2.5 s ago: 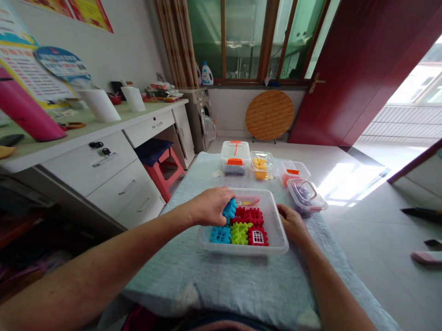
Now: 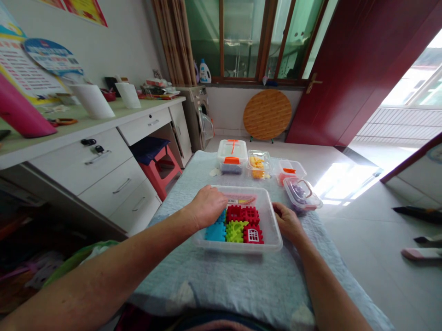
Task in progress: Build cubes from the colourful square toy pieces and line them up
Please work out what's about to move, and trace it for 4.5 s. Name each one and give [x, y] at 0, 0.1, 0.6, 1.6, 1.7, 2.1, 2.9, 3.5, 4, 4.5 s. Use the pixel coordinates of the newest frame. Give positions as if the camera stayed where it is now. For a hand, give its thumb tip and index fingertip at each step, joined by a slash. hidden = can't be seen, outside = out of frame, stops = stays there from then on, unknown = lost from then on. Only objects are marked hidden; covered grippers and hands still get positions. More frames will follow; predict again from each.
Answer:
large clear plastic bin: [239, 220] [239, 220] [239, 220] [238, 220] [238, 220] [236, 220] [236, 214] [234, 206] [233, 205] [226, 210]
stack of blue square toy pieces: [221, 216] [221, 215] [222, 218] [221, 215] [221, 214] [221, 214] [218, 203] [216, 197] [214, 198] [208, 198]
left hand: [218, 212]/[221, 211] [218, 212]/[221, 208] [219, 212]/[224, 211] [214, 232]/[227, 224] [219, 221]/[231, 215] [195, 220]/[197, 192] [214, 236]/[209, 204] [209, 230]/[200, 201] [191, 200]/[209, 195] [186, 209]/[201, 194]
right hand: [271, 212]/[265, 208] [271, 213]/[265, 208] [270, 213]/[265, 208] [271, 213]/[265, 207] [271, 213]/[265, 207] [270, 210]/[264, 208] [268, 213]/[261, 204] [275, 211]/[258, 199] [274, 212]/[258, 202] [268, 229]/[255, 199]

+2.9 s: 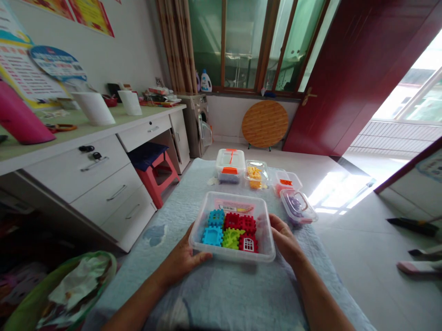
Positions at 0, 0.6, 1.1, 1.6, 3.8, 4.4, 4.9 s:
large clear plastic bin: [233, 227] [232, 219] [231, 218] [223, 224] [200, 206] [232, 208] [232, 206]
stack of blue square toy pieces: [216, 218] [214, 212] [212, 213] [206, 214] [205, 196] [253, 226] [258, 229]
left hand: [211, 251]/[206, 216] [205, 244]/[197, 212] [188, 213]/[206, 207] [183, 224]/[198, 206] [191, 210]/[185, 187] [236, 240]/[230, 199] [228, 247]/[226, 208]
right hand: [265, 227]/[259, 216] [272, 225]/[256, 212] [271, 226]/[256, 214] [265, 244]/[252, 211] [254, 244]/[240, 226] [245, 233]/[251, 209] [248, 230]/[251, 214]

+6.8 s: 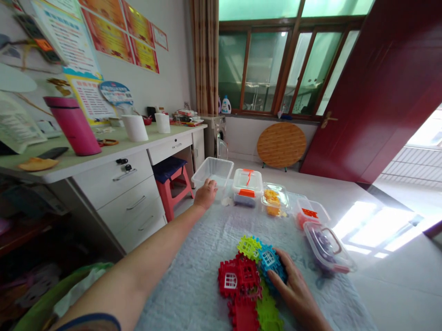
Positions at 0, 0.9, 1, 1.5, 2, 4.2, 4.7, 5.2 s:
clear box with orange latches: [247, 191] [247, 191] [247, 191] [245, 197] [224, 222] [217, 229] [221, 225] [229, 229]
clear lid with orange handle: [248, 180] [248, 180] [248, 180] [245, 185] [224, 206] [221, 210] [281, 215] [285, 237]
left hand: [216, 190]/[216, 186] [230, 189]/[233, 179] [240, 195]/[244, 186] [239, 196]/[242, 196] [195, 219]/[202, 214] [200, 243]/[206, 209] [203, 224]/[208, 211] [216, 246]/[202, 206]
right hand: [270, 270]/[272, 251] [270, 272]/[271, 252] [270, 272]/[271, 252] [272, 271]/[272, 250] [273, 269]/[271, 250] [235, 208]/[231, 209] [287, 226]/[282, 223] [294, 245]/[290, 244]

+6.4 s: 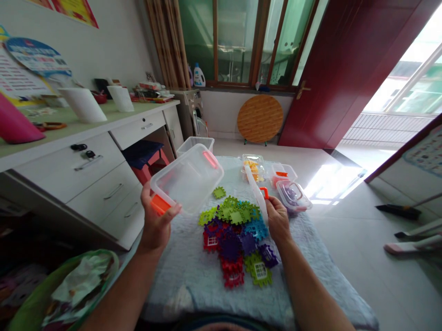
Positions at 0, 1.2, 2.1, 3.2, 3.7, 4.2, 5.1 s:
clear box with orange latches: [186, 181] [206, 204] [205, 200] [221, 174] [223, 168] [223, 161] [221, 160]
clear lid with orange handle: [257, 198] [206, 190] [204, 189] [219, 162] [224, 159] [224, 153] [222, 151]
left hand: [181, 204]/[159, 182] [184, 194]/[189, 187] [189, 196]/[187, 186] [207, 171]/[202, 173] [219, 166]/[217, 170] [223, 161]/[223, 162] unknown
right hand: [264, 199]/[262, 199] [224, 183]/[219, 176] [230, 191]/[231, 177] [257, 200]/[258, 194] [255, 205]/[253, 201] stops

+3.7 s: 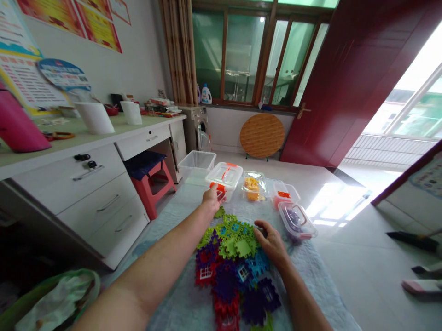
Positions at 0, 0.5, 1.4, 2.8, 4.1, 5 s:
clear box with orange latches: [224, 186] [224, 178] stops
clear lid with orange handle: [224, 176] [225, 169] stops
clear clamshell container: [253, 188] [253, 188] hidden [242, 200] [246, 198] [257, 193]
bunch of yellow square toy pieces: [252, 189] [252, 189] hidden [243, 201] [228, 233] [227, 232]
left hand: [219, 183]/[217, 187] [224, 178]/[223, 179] unknown
right hand: [255, 229]/[254, 224] [255, 227]/[252, 227] [256, 226]/[253, 226] [251, 203]/[254, 209] [260, 222]/[260, 231] [272, 214]/[274, 219]

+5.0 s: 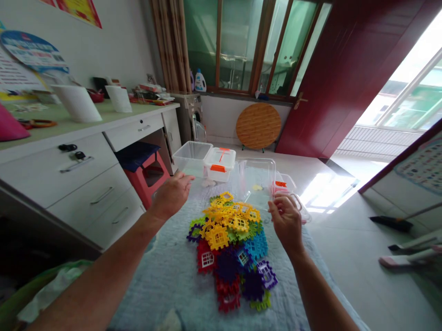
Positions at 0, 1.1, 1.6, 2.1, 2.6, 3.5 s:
clear clamshell container: [256, 182] [230, 190] [234, 190] [252, 169] [246, 177] [243, 170]
left hand: [189, 184]/[195, 180] [219, 183]/[216, 178] [219, 183]/[216, 178] [204, 198]/[202, 193] [207, 206]/[207, 203] [205, 205]/[206, 204]
right hand: [271, 202]/[272, 207] [251, 204]/[248, 213] [251, 201]/[254, 209] [262, 180]/[264, 186] [254, 182]/[257, 186] [249, 175]/[254, 175]

